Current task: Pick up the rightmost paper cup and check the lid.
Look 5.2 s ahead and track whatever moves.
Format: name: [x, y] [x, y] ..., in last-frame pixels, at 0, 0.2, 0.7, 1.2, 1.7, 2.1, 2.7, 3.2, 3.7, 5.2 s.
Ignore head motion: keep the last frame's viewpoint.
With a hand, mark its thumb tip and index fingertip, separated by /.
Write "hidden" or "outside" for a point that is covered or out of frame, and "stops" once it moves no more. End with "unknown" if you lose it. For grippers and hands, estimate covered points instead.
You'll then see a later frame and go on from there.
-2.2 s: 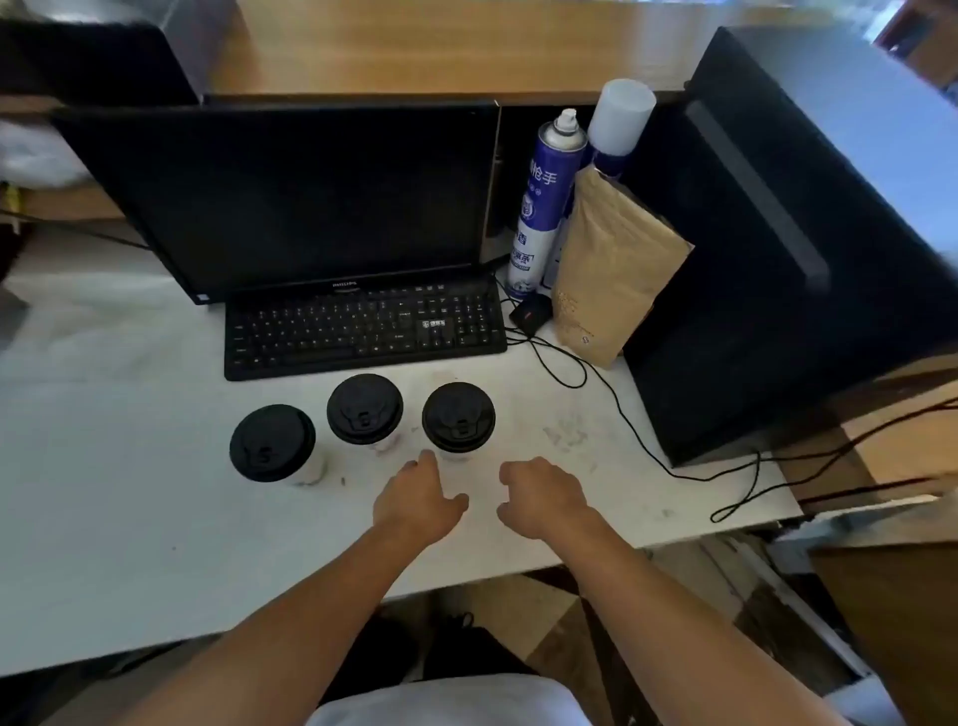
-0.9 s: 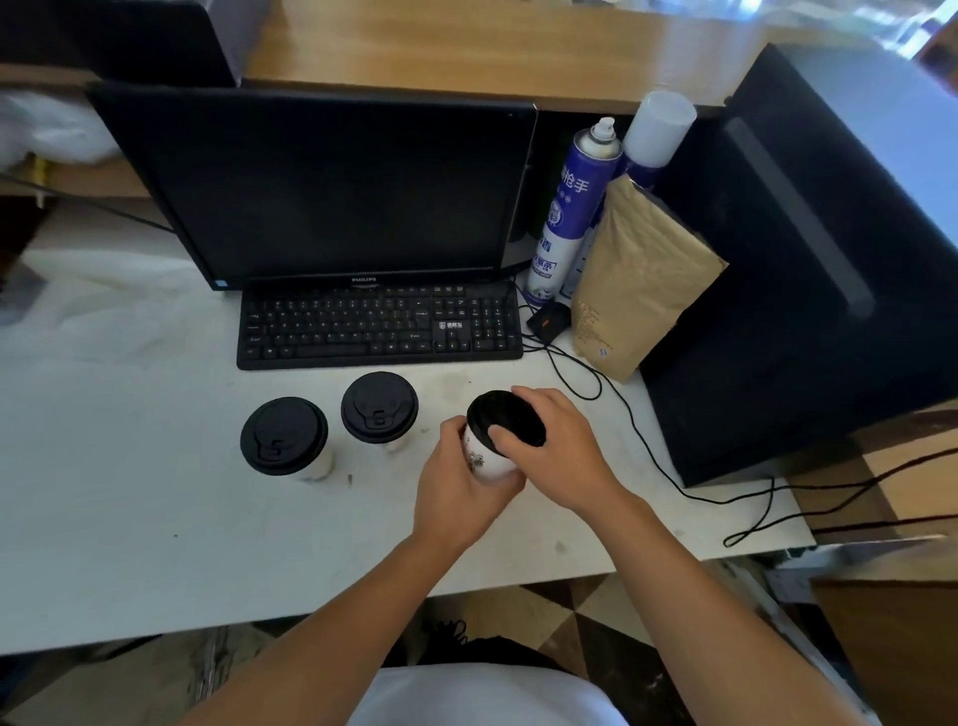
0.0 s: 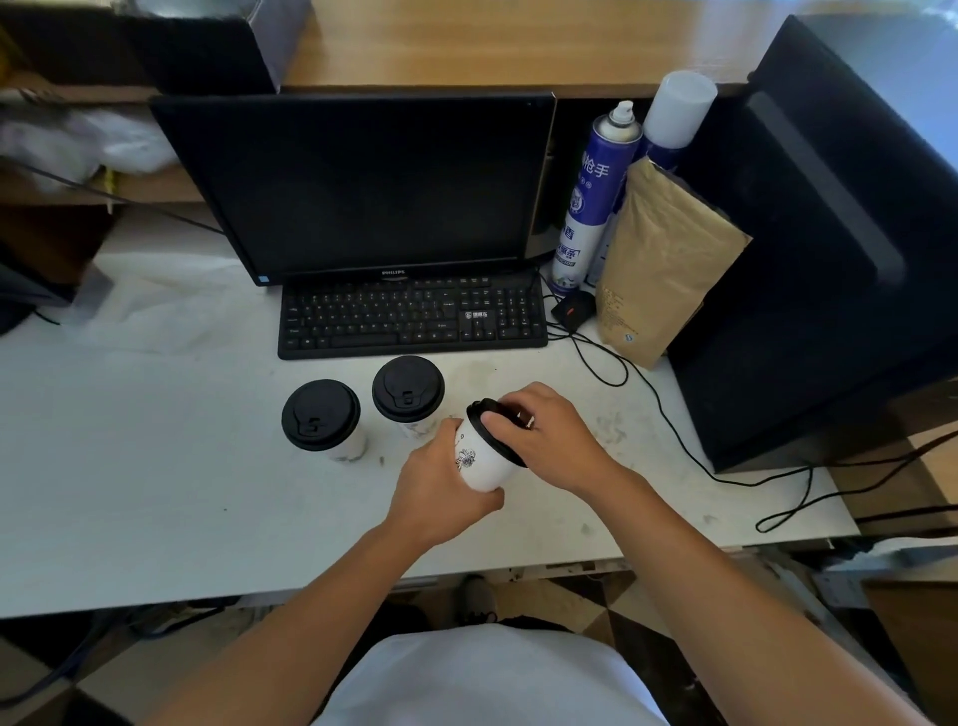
white paper cup with black lid: [486, 448] [482, 448] [478, 447] [476, 450] [484, 450] [475, 453] [481, 445] [463, 433] [461, 438] [466, 414]
left hand: [501, 495]/[475, 435] [504, 496]/[483, 436] [501, 494]/[494, 421] [500, 491]/[494, 423] [510, 493]/[483, 434] [507, 493]/[493, 423] [512, 488]/[493, 416] [488, 464]/[445, 400] [490, 473]/[455, 408] [504, 447]/[457, 390]
right hand: [484, 416]/[493, 415] [478, 416]/[489, 409] [478, 436]/[476, 377] [501, 398]/[499, 376] [477, 390]/[511, 417] [463, 398]/[494, 415] [481, 433]/[480, 380] [458, 437]/[479, 383] [449, 444]/[468, 391] [449, 417]/[484, 346]

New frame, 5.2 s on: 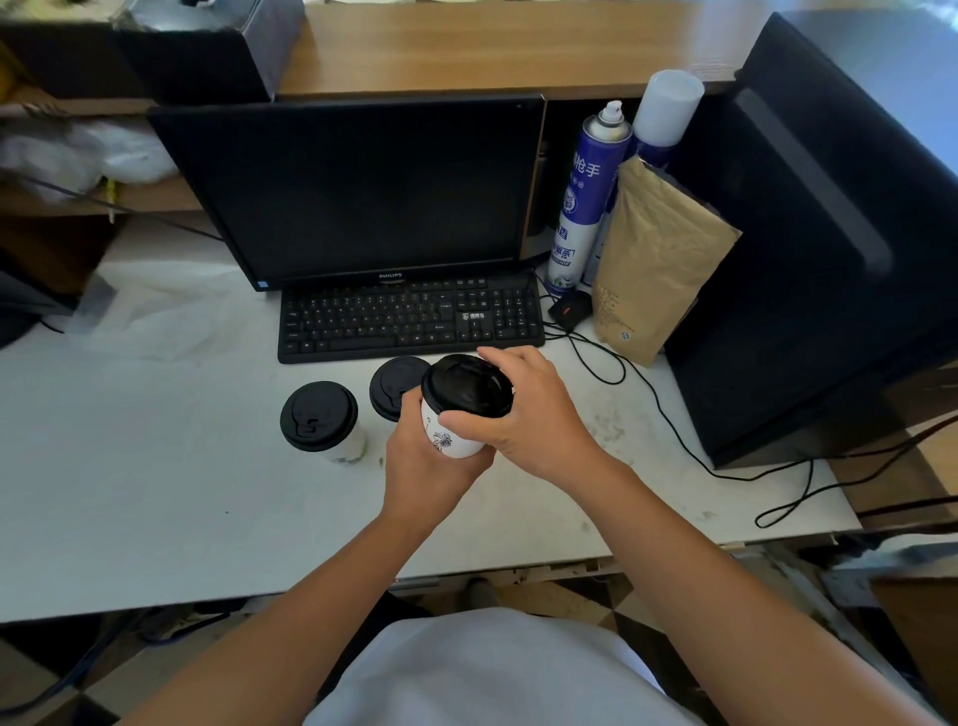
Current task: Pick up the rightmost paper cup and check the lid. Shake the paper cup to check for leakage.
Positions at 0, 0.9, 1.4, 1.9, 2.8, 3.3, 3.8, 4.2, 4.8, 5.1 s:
white paper cup with black lid: [461, 412] [499, 417] [507, 424] [507, 400] [541, 352] [560, 354] [523, 349] [521, 359] [518, 368] [523, 342]
left hand: [499, 443]/[452, 388] [506, 466]/[488, 399] [525, 471]/[503, 414] [461, 500]/[432, 460] [460, 496]/[431, 454] [460, 497]/[433, 456] [460, 497]/[433, 461] [454, 496]/[427, 444] [497, 485]/[480, 471] [516, 395]/[491, 338]
right hand: [442, 414]/[477, 344] [499, 436]/[512, 386] [502, 452]/[517, 391] [508, 442]/[516, 370] [552, 383]/[508, 344] [559, 385]/[527, 353] [538, 388]/[518, 316] [506, 401]/[539, 329] [510, 407]/[531, 334] [515, 386]/[532, 307]

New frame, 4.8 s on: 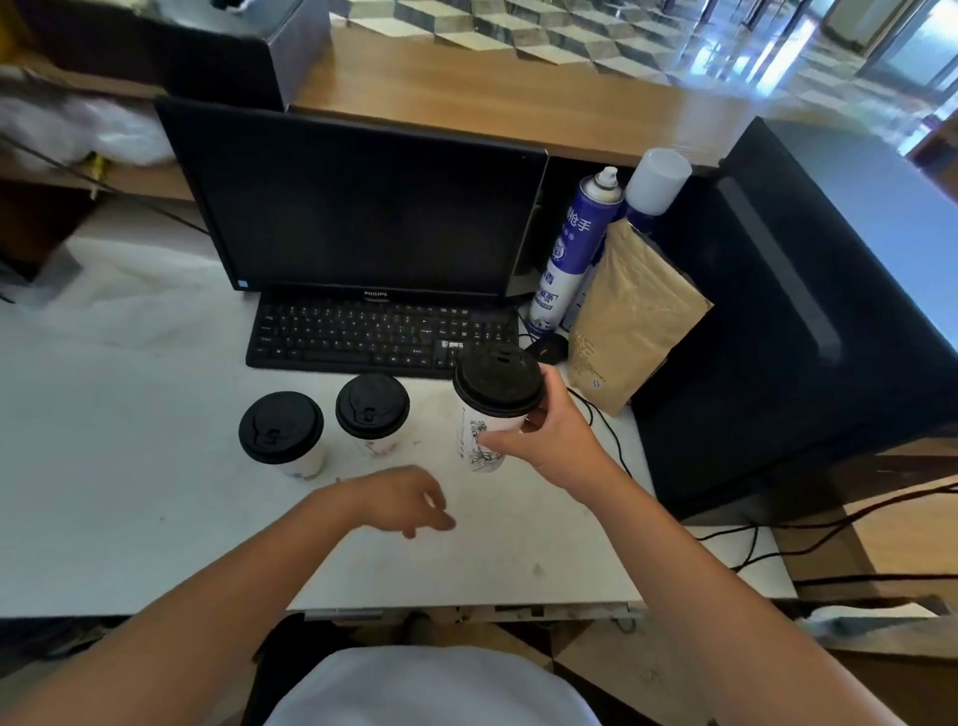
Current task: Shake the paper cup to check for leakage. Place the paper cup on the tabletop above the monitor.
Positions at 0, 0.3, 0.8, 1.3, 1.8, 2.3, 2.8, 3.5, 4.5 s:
white paper cup with black lid: [493, 404] [498, 380] [451, 309] [397, 186] [386, 50] [383, 41] [379, 46] [388, 66] [388, 66]
left hand: [456, 519]/[440, 503] [488, 430]/[469, 370] [461, 352]/[453, 285] [407, 213]/[402, 150] [397, 74]/[389, 22] [394, 60]/[376, 11] [385, 66]/[371, 19] [374, 67]/[334, 29] [367, 396]/[361, 378]
right hand: [480, 442]/[509, 372] [488, 421]/[514, 346] [446, 343]/[466, 269] [392, 201]/[411, 126] [376, 50]/outside [372, 34]/outside [366, 36]/outside [408, 41]/[446, 6] [419, 360]/[419, 345]

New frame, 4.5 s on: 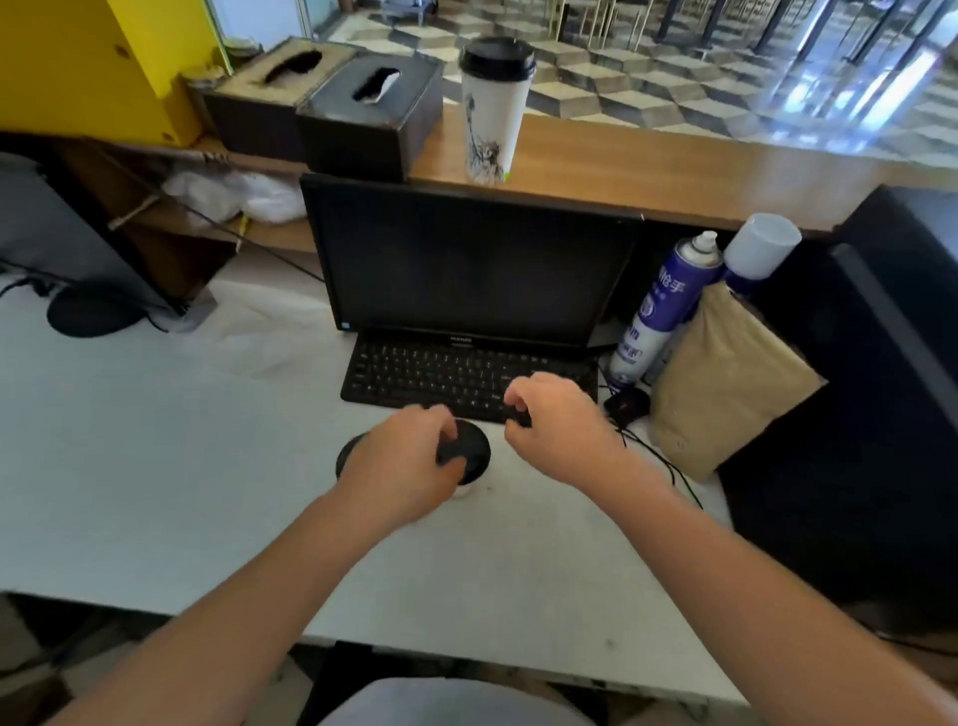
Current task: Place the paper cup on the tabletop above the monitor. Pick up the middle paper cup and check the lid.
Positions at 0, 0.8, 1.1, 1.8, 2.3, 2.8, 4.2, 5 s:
white paper cup with black lid: [467, 454] [467, 454] [462, 459] [459, 457] [488, 493] [487, 500] [482, 515] [472, 509]
left hand: [460, 451]/[454, 432] [444, 569]/[423, 534] [463, 602]/[425, 554] [462, 582]/[425, 528] [464, 584]/[430, 530] [505, 561]/[481, 482] [500, 562]/[479, 488] [500, 555]/[478, 473]
right hand: [508, 418]/[509, 402] [471, 508]/[490, 477] [457, 513]/[481, 477] [433, 500]/[461, 453] [466, 519]/[483, 477] [466, 540]/[476, 499] [475, 484]/[481, 480] [442, 531]/[468, 457]

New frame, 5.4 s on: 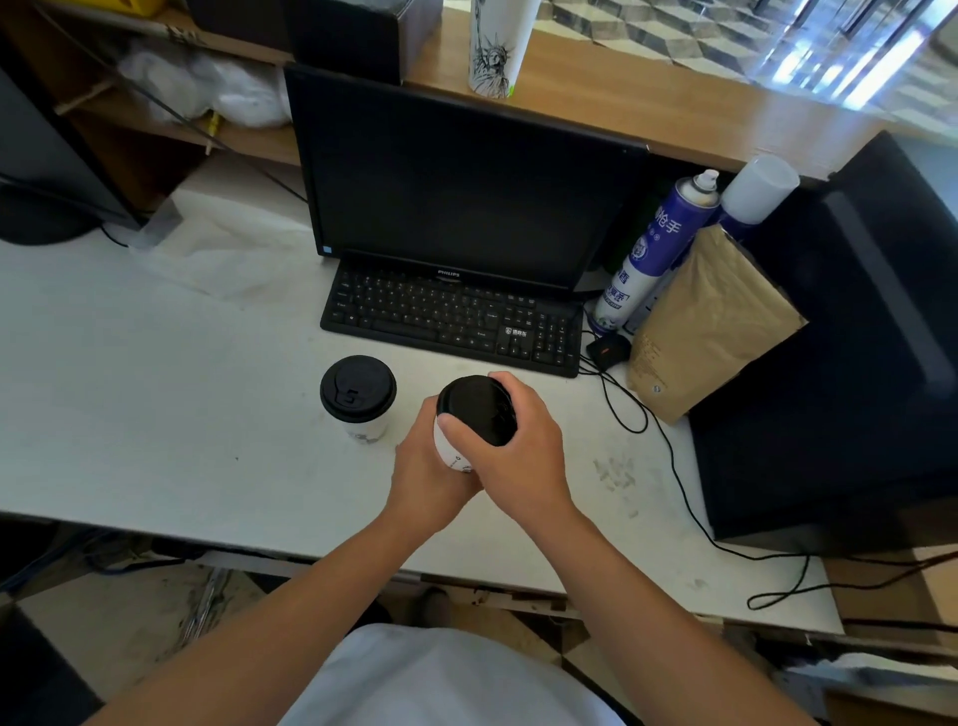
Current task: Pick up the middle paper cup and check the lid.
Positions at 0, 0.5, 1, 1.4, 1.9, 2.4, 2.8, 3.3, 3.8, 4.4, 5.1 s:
white paper cup with black lid: [470, 427] [481, 423] [477, 417] [484, 428] [492, 462] [486, 419] [489, 425] [489, 415] [498, 439] [495, 398] [486, 426]
left hand: [501, 460]/[469, 399] [505, 459]/[474, 403] [503, 470]/[489, 397] [500, 476]/[507, 403] [500, 514]/[532, 473] [506, 469]/[495, 395] [509, 475]/[507, 398] [506, 468]/[507, 390] [503, 494]/[521, 424] [506, 448]/[495, 369] [503, 473]/[514, 407]
right hand: [440, 418]/[473, 386] [456, 395]/[489, 379] [452, 395]/[479, 370] [469, 398]/[481, 367] [496, 422]/[479, 391] [468, 383]/[496, 378] [473, 380]/[500, 349] [479, 390]/[496, 339] [493, 418]/[489, 354] [491, 394]/[514, 348] [481, 393]/[505, 357]

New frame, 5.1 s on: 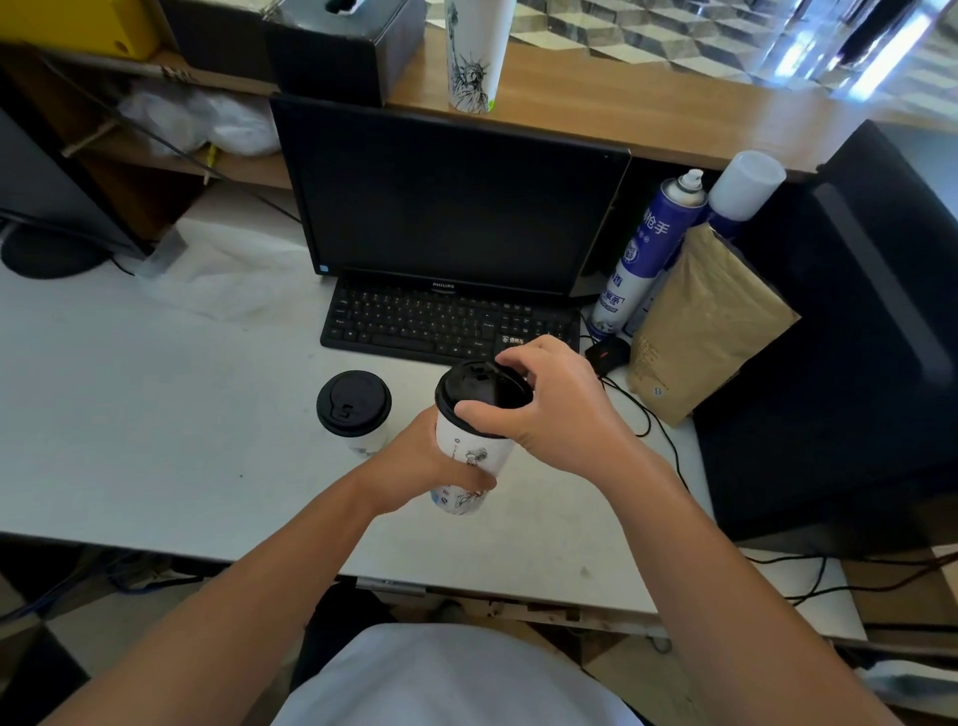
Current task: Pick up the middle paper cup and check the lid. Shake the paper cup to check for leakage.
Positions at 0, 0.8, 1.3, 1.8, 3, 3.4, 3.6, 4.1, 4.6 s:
white paper cup with black lid: [473, 436] [460, 442] [465, 432] [482, 427] [494, 390] [534, 320] [542, 317] [527, 363] [541, 367]
left hand: [493, 483]/[502, 416] [472, 477]/[503, 437] [487, 469]/[506, 423] [505, 469]/[517, 419] [449, 516]/[432, 468] stops
right hand: [463, 403]/[489, 366] [478, 375]/[479, 343] [488, 369]/[489, 335] [475, 438]/[487, 389] [484, 429]/[496, 358] [539, 359]/[499, 302] [562, 361]/[499, 312] [528, 408]/[485, 379] [546, 404]/[495, 359]

